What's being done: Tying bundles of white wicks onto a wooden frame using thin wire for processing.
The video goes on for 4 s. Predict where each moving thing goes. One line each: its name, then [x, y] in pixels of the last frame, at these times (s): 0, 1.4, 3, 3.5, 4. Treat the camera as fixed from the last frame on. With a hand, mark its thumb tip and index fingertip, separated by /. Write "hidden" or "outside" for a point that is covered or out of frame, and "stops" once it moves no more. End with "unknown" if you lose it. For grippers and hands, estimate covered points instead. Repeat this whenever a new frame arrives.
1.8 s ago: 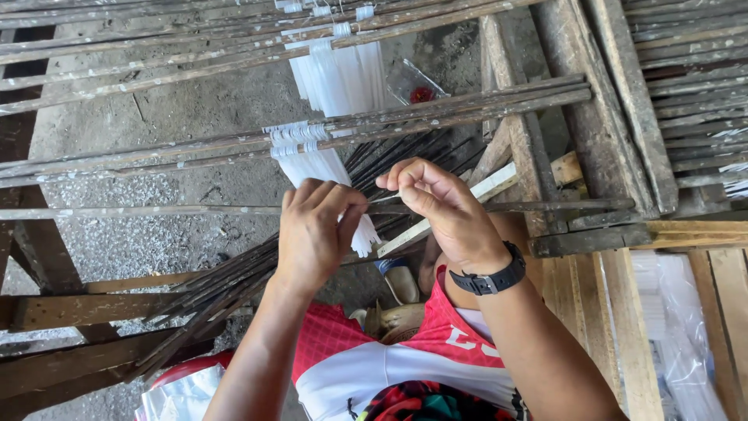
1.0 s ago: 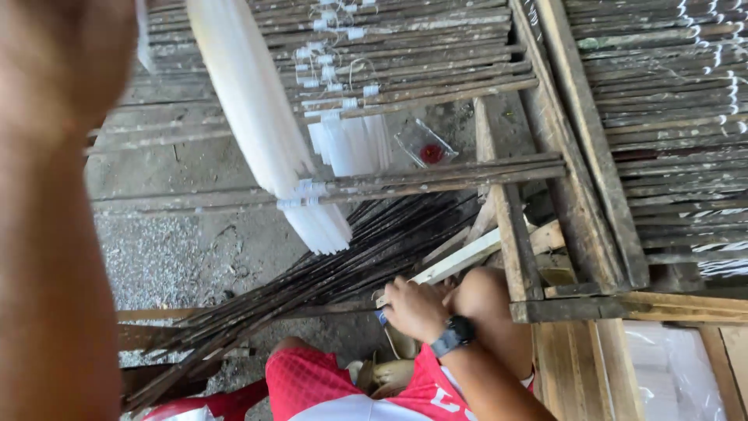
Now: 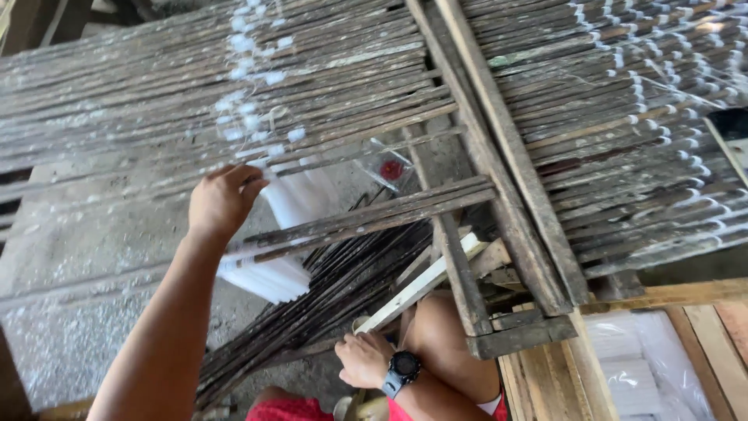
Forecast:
wooden stick with white wick bundle: [278, 175] [260, 176] stops
wooden stick with white wick bundle: [240, 261] [206, 344] [390, 274] [390, 274] [269, 351]
left hand: [264, 180]/[261, 175] [197, 348]/[177, 342] unknown
right hand: [345, 369]/[349, 361] [339, 302]/[347, 289] [634, 53]/[624, 54] [523, 87]/[526, 91] [560, 17]/[546, 20]

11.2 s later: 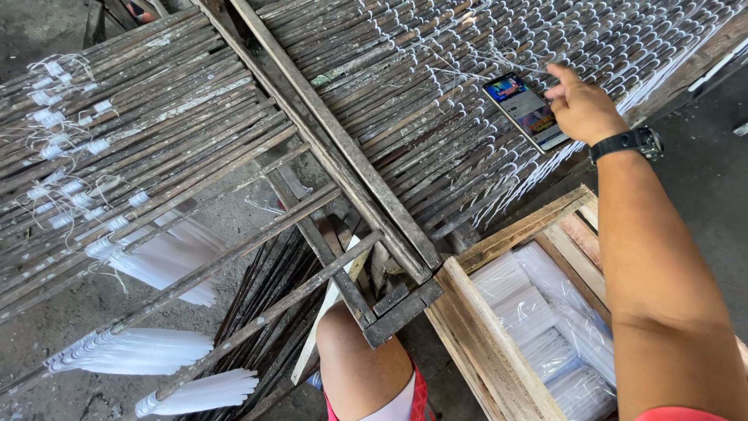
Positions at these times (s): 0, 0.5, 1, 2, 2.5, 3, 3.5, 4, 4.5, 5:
right hand: [559, 102]/[552, 66] [583, 86]/[575, 68] outside outside outside outside outside outside outside outside/[156, 395]

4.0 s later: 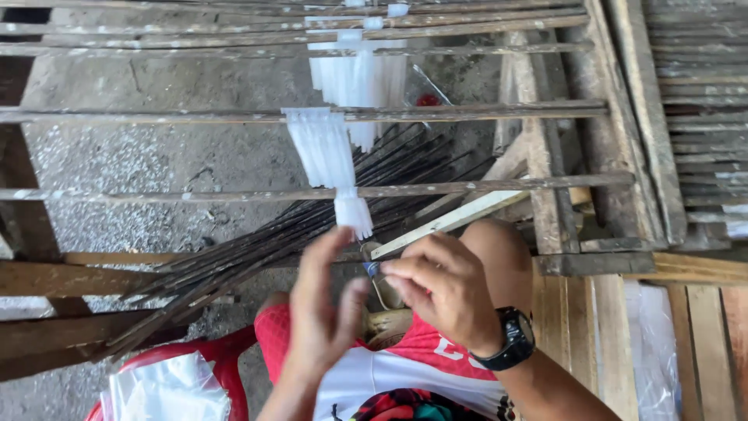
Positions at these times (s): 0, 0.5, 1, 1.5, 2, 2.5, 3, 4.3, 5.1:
wooden stick with white wick bundle: [346, 194] [346, 194] [347, 197] [350, 192] [342, 193] [354, 194] [364, 191] [360, 193] [346, 186]
short thin white tie string: [372, 271] [336, 212] [312, 169] [325, 159] hidden hidden hidden [315, 153] [325, 173]
left hand: [360, 281]/[344, 232] [323, 229]/[323, 230] [297, 172]/[291, 172] [303, 152]/[294, 161] [301, 146]/[288, 156] [300, 156]/[292, 165] [300, 162]/[292, 164] [301, 156]/[293, 157] [299, 162]/[298, 163]
right hand: [389, 273]/[386, 269] [356, 210]/[354, 214] [327, 192]/[370, 189] [358, 171]/[361, 188] [331, 187]/[356, 184] [355, 169]/[365, 182] [348, 181]/[376, 178] [341, 183]/[373, 200] [335, 183]/[339, 188]

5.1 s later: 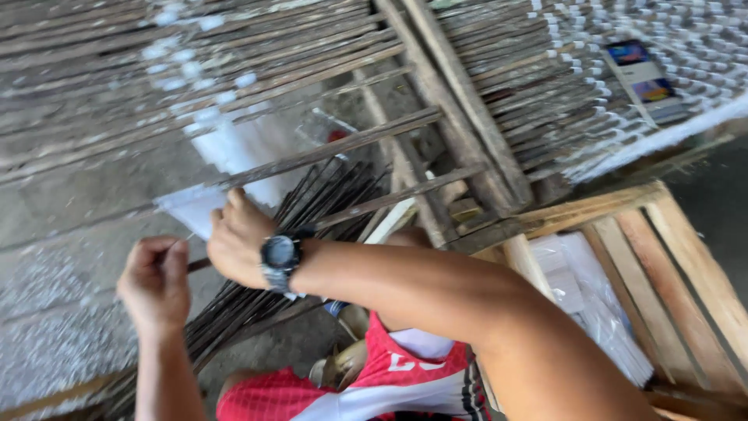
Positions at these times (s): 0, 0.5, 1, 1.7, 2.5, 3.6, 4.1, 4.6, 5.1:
wooden stick with white wick bundle: [240, 249] [244, 254] [236, 258] [243, 257] [233, 264] [241, 262] [246, 259] [246, 257] [238, 258]
short thin white tie string: [208, 246] [217, 255] [210, 258] [206, 261] [224, 262] [232, 252] stops
left hand: [177, 244]/[176, 246] [177, 254]/[176, 259] [186, 258]/[182, 262] [179, 268]/[177, 269] [196, 270]/[196, 267] [218, 264]/[218, 262] [236, 260]/[229, 262] [233, 259]/[229, 262] [220, 268]/[215, 268]
right hand: [222, 252]/[230, 254] [242, 238]/[255, 240] [228, 247]/[254, 247] [234, 246]/[244, 244] [236, 248]/[246, 249] [236, 249]/[247, 251] [253, 245]/[240, 254] [245, 251]/[242, 245] [238, 232]/[243, 237]

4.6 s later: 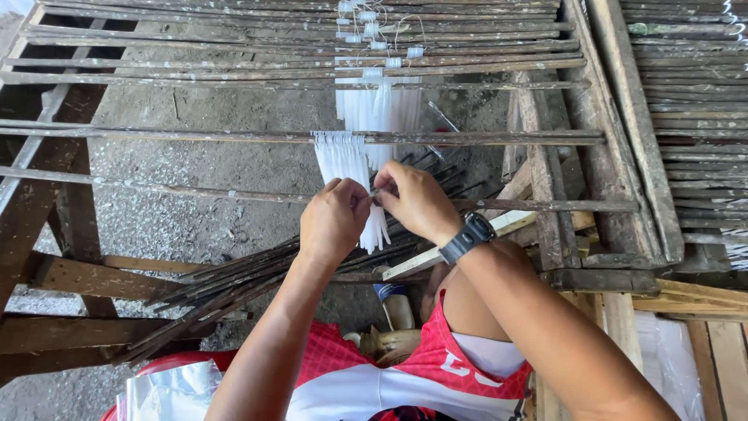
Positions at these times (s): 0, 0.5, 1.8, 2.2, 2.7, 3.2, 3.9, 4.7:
short thin white tie string: [373, 195] [370, 197] [372, 178] [383, 177] [389, 175] [397, 171] [402, 156] hidden
left hand: [366, 202]/[361, 203] [355, 205]/[349, 203] [372, 180]/[353, 160] [378, 183]/[374, 180] [388, 183]/[385, 183] [391, 184]/[391, 187] [394, 166]/[394, 162] [402, 171]/[398, 175]
right hand: [378, 198]/[378, 192] [383, 179]/[382, 185] [380, 178]/[377, 176] [388, 166]/[384, 162] [390, 160]/[389, 156] [404, 155]/[399, 148] [415, 145]/[413, 144] outside

